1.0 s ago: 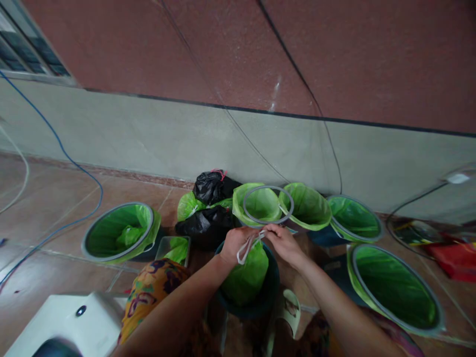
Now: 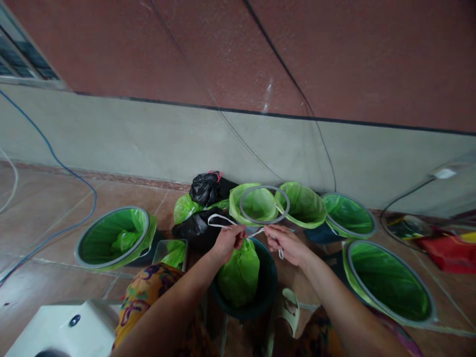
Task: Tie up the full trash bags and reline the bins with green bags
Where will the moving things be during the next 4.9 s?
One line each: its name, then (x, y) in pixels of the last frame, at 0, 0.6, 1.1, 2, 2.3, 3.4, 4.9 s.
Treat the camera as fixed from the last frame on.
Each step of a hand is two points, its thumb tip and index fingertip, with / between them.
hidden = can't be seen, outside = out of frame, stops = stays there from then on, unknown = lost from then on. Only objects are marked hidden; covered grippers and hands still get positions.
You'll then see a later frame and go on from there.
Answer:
left hand: (248, 228)/(242, 239) (257, 241)/(257, 250) (255, 233)/(255, 243) (251, 233)/(250, 245) (245, 234)/(248, 243) (246, 244)/(254, 246) (239, 266)/(241, 264)
right hand: (264, 229)/(269, 236) (262, 232)/(256, 228) (251, 247)/(247, 239) (249, 247)/(246, 233) (250, 244)/(245, 244) (253, 249)/(253, 247) (256, 258)/(250, 250)

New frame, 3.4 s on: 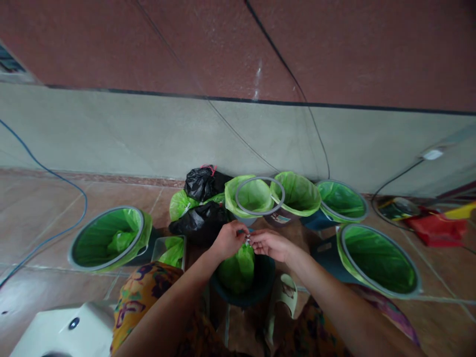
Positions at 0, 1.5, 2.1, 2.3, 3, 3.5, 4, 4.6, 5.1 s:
full green trash bag with white drawstring: (237, 270) (241, 269) (240, 268) (231, 245) (184, 201) (190, 203) stops
empty green bin liner: (173, 251) (173, 251) (173, 251) (173, 251) (173, 251) (158, 252) (165, 251) (141, 241) (178, 259)
left hand: (242, 236)/(250, 237) (237, 257)/(239, 256) (250, 231)/(246, 221) (228, 224)/(221, 207) unknown
right hand: (249, 240)/(249, 238) (253, 248)/(247, 242) (242, 236)/(242, 231) (236, 210)/(237, 207) (209, 198)/(211, 193) (195, 212)/(196, 202) (200, 213)/(200, 204) (173, 223)/(177, 222) (217, 203)/(213, 206)

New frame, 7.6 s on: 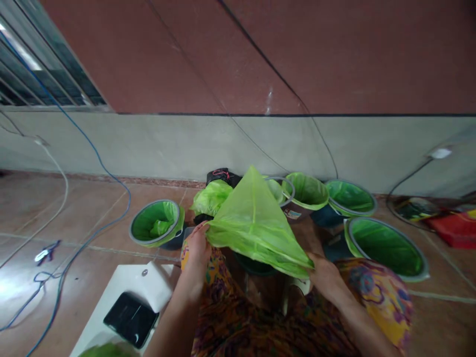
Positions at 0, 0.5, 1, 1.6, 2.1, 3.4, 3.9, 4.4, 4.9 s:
empty green bin liner: (254, 226) (273, 251) (260, 242) (267, 249) (262, 256) hidden (258, 253) (251, 251) (250, 250)
left hand: (210, 224)/(209, 223) (225, 236)/(222, 233) (240, 246)/(244, 249) (214, 246)/(222, 230) (218, 245)/(225, 230) unknown
right hand: (310, 265)/(302, 259) (323, 259)/(322, 257) (279, 242)/(277, 215) (311, 233)/(301, 215) (306, 248)/(302, 226) unknown

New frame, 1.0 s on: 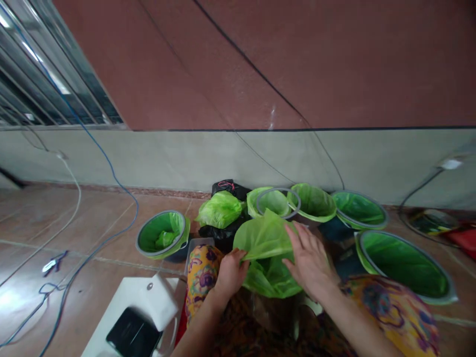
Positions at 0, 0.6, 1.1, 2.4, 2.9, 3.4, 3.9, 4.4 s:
empty green bin liner: (268, 256) (275, 263) (270, 270) hidden (265, 268) (258, 265) (257, 263) (271, 263)
left hand: (247, 260)/(251, 263) (221, 258)/(229, 242) (225, 258)/(231, 242) unknown
right hand: (288, 256)/(285, 227) (321, 246)/(308, 227) (316, 263)/(311, 238) unknown

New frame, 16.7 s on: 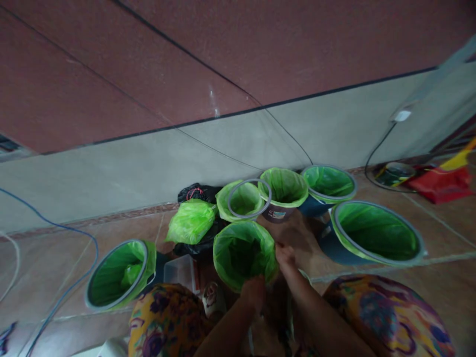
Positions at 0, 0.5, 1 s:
left hand: (261, 296)/(263, 284) (258, 303)/(261, 292) (251, 283)/(249, 266)
right hand: (277, 241)/(273, 241) (262, 230)/(268, 225) (256, 206)/(257, 208)

